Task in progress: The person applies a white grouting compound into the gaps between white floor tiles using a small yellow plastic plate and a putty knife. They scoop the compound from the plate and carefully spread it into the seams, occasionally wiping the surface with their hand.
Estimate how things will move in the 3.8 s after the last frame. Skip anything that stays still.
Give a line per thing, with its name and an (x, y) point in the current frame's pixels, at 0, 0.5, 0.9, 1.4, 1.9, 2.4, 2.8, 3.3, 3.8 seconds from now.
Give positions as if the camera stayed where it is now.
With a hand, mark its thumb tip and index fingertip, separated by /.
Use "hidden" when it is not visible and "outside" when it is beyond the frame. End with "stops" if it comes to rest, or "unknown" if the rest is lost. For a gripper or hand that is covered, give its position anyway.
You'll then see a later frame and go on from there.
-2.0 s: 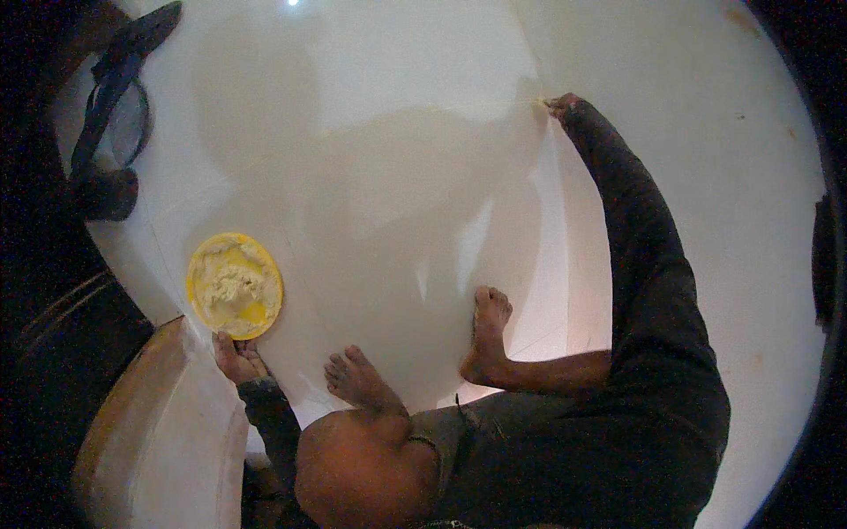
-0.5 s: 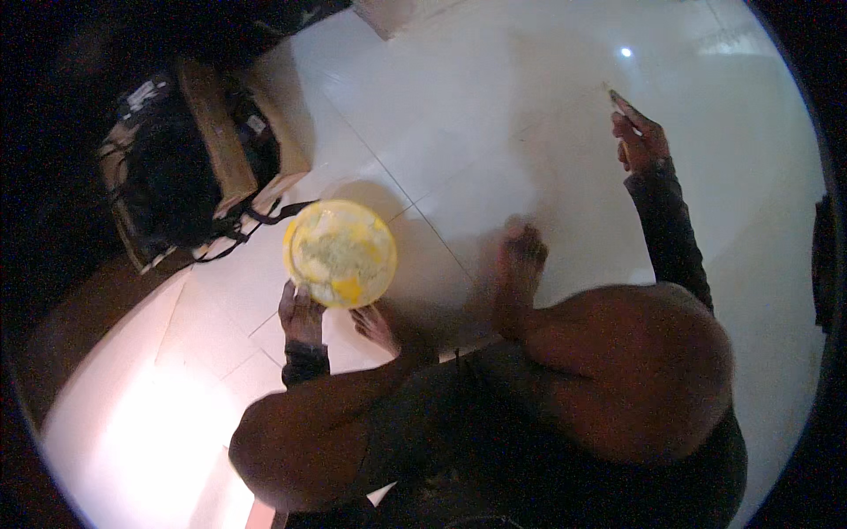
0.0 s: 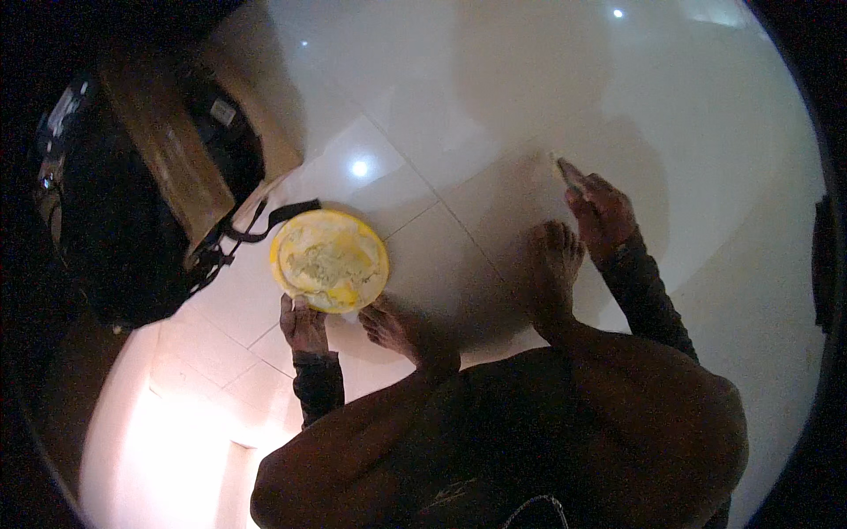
putty knife with yellow handle: (570, 177) (511, 172) (540, 141) (509, 180) (479, 184) (500, 178) (554, 132) (531, 127) (496, 135)
left hand: (298, 296)/(297, 283) (296, 297)/(302, 281) (288, 282)/(290, 265) (279, 280)/(288, 265) stops
right hand: (572, 192)/(567, 160) (531, 185)/(503, 155) (561, 162)/(535, 128) (522, 208)/(512, 177) (498, 215)/(497, 200) (516, 194)/(513, 177) (564, 162)/(565, 146) (518, 153)/(526, 143) (488, 173)/(495, 161)

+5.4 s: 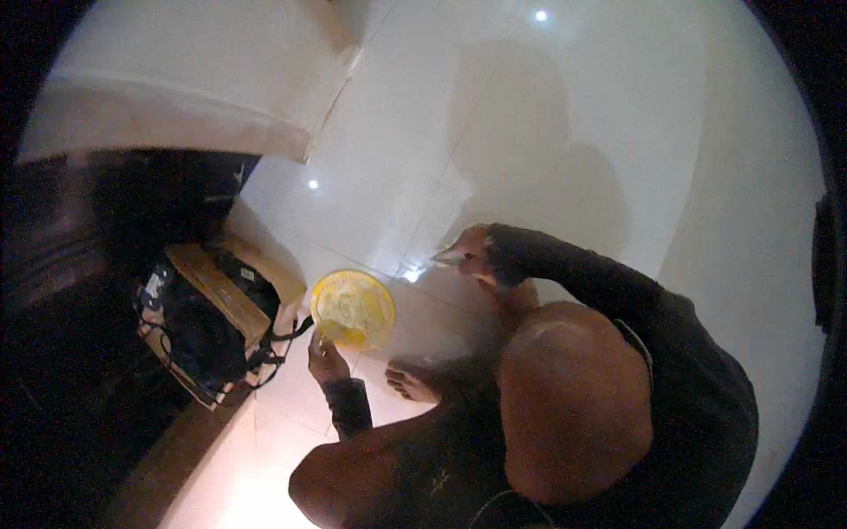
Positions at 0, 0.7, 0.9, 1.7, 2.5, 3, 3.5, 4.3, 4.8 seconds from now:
yellow plastic plate: (353, 309) (391, 279) stops
putty knife with yellow handle: (450, 258) (576, 179) (591, 184) (649, 371) (595, 392) (600, 370) (596, 315) (601, 324) (600, 327)
left hand: (324, 337)/(317, 327) (484, 88)/(498, 77) (468, 33)/(472, 10) (480, 82)/(501, 61) (656, 230)/(664, 216) (554, 146)/(571, 126) (531, 194)/(546, 166) (531, 195)/(548, 172) (529, 197)/(548, 175)
right hand: (469, 274)/(459, 265) (586, 175)/(573, 186) (600, 181)/(587, 191) (660, 369)/(645, 359) (605, 396)/(596, 384) (609, 369)/(599, 358) (587, 330)/(606, 315) (596, 332)/(602, 329) (591, 339)/(596, 336)

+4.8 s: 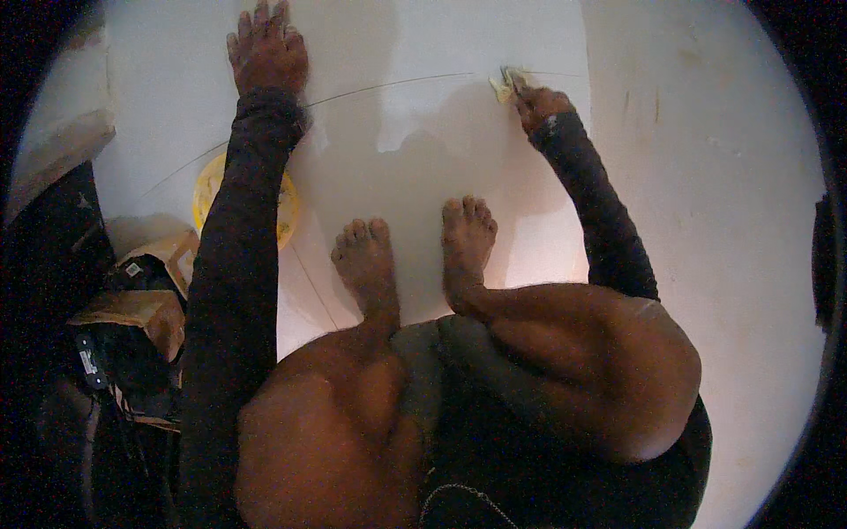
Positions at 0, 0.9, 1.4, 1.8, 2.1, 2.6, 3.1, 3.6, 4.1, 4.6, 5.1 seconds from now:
yellow plastic plate: (246, 202) (246, 202) (246, 202) (246, 202) (246, 202) (246, 202) (246, 202) (246, 202) (246, 202) (246, 202) (259, 183)
putty knife with yellow handle: (516, 86) (567, 99) (481, 99) (452, 105) (426, 86) (465, 84) (497, 73) (512, 82) (492, 120) (383, 103) (341, 99)
left hand: (292, 29)/outside (289, 32)/(284, 0) (289, 33)/(281, 4) (284, 39)/(276, 12) (280, 37)/(271, 11) (280, 30)/(271, 3) (287, 29)/(281, 1) (282, 40)/(276, 11) (269, 42)/(263, 18) (229, 287)/(221, 253) (249, 265)/(248, 257)
right hand: (517, 105)/(522, 100) (567, 112)/(566, 106) (486, 142)/(488, 133) (459, 123)/(457, 118) (436, 98)/(436, 88) (481, 98)/(479, 92) (503, 95)/(507, 91) (517, 95)/(514, 86) (493, 139)/(483, 128) (395, 119)/(398, 106) (359, 119)/(358, 107)

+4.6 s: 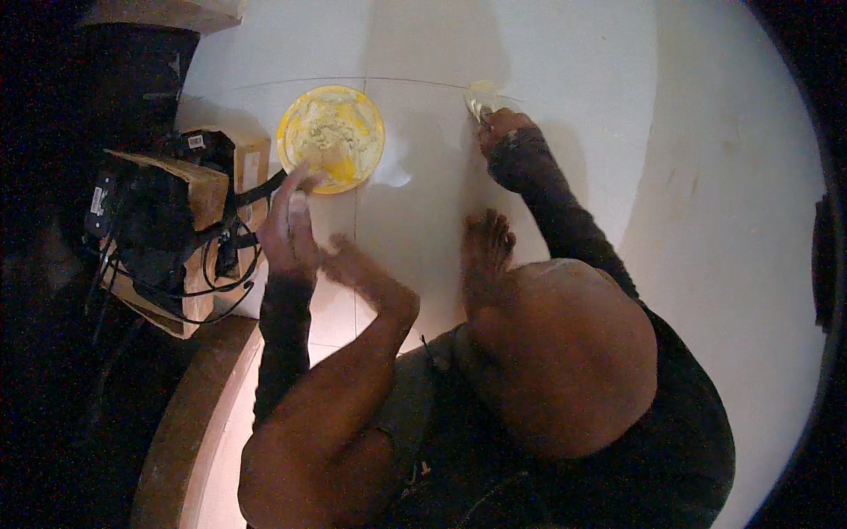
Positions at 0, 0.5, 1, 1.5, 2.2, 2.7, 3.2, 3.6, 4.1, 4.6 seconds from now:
yellow plastic plate: (331, 139) (336, 139) (346, 134) (344, 172) (332, 171) (328, 174) (331, 175) (333, 175) (345, 174) (348, 178)
putty knife with yellow handle: (480, 112) (450, 95) (407, 92) (372, 78) (442, 81) (505, 89) (509, 110) (373, 87) (412, 66) (462, 120)
left hand: (299, 194)/(302, 164) (301, 201)/(300, 196) (313, 184)/(310, 188) (309, 218)/(305, 220) (308, 209)/(301, 214) (305, 213)/(299, 218) (302, 216)/(297, 219) (304, 217)/(299, 211) (311, 217)/(307, 204) (311, 220)/(314, 206)
right hand: (486, 128)/(490, 120) (458, 116)/(459, 107) (415, 127)/(416, 116) (376, 117)/(378, 100) (446, 106)/(443, 85) (501, 112)/(501, 101) (512, 133)/(500, 108) (386, 104)/(393, 96) (415, 97)/(418, 92) (471, 129)/(471, 122)

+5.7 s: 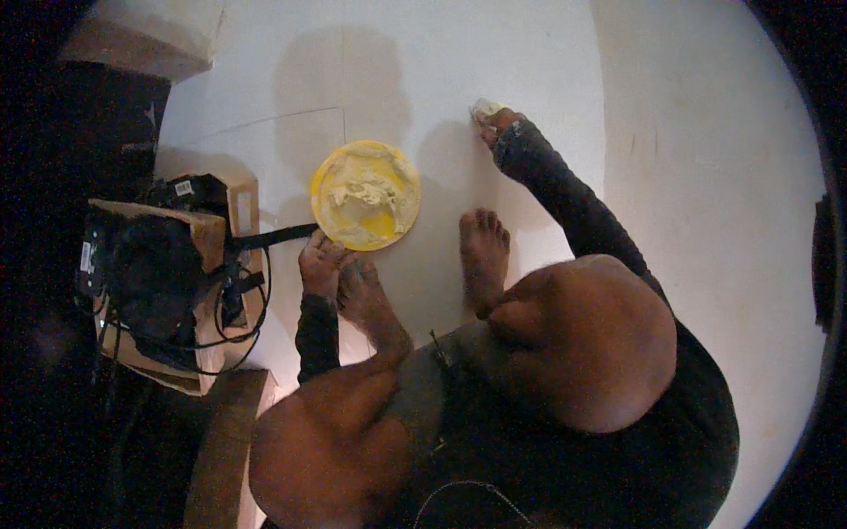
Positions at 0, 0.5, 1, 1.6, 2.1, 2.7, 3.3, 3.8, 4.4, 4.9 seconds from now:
yellow plastic plate: (365, 196) (372, 187) (383, 180) (408, 172) (405, 169) (432, 158) (321, 110) stops
putty knife with yellow handle: (486, 116) (486, 114) (508, 134) (528, 146) (542, 129) (540, 115) (573, 135) (481, 120) (312, 135) (328, 137)
left hand: (344, 240)/(338, 222) (344, 231)/(341, 213) (349, 217)/(343, 207) (373, 205)/(369, 196) (382, 200)/(380, 191) (402, 201)/(391, 198) (375, 185)/(371, 184) (277, 179)/(266, 155) (303, 297)/(278, 287) (311, 278)/(289, 265)
right hand: (494, 133)/(487, 125) (491, 133)/(487, 125) (511, 147)/(511, 139) (517, 141)/(520, 129) (538, 133)/(537, 123) (534, 116)/(528, 107) (548, 123)/(541, 109) (485, 122)/(477, 112) (304, 134)/(305, 135) (323, 144)/(325, 128)

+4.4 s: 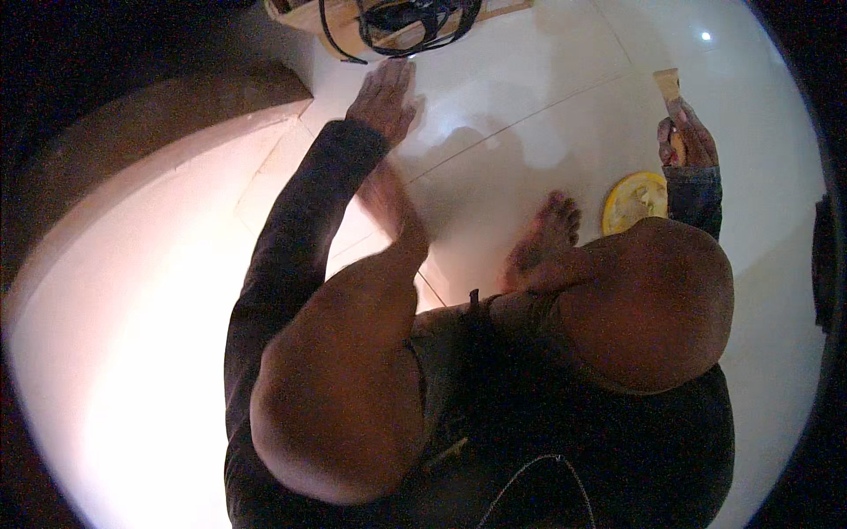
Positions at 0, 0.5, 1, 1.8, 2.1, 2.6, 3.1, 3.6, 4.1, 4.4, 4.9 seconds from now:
putty knife with yellow handle: (675, 112) (678, 131) (566, 100) (444, 126) (447, 146) (428, 168) (524, 103) (461, 133) (418, 165) (404, 158) (429, 131)
left hand: (413, 99)/(413, 65) (442, 100)/(448, 70) (415, 129)/(428, 100) (349, 135)/(351, 112) (345, 130)/(345, 106) (348, 130)/(348, 105) (344, 145)/(344, 117) (332, 153)/(334, 130) (339, 146)/(341, 125) stops
right hand: (684, 112)/(663, 97) (682, 134)/(675, 120) (565, 116)/(563, 91) (444, 148)/(438, 118) (458, 168)/(448, 140) (439, 181)/(434, 160) (513, 116)/(526, 86) (454, 144)/(455, 113) (428, 187)/(421, 165) (414, 182)/(416, 173) (436, 154)/(438, 145)

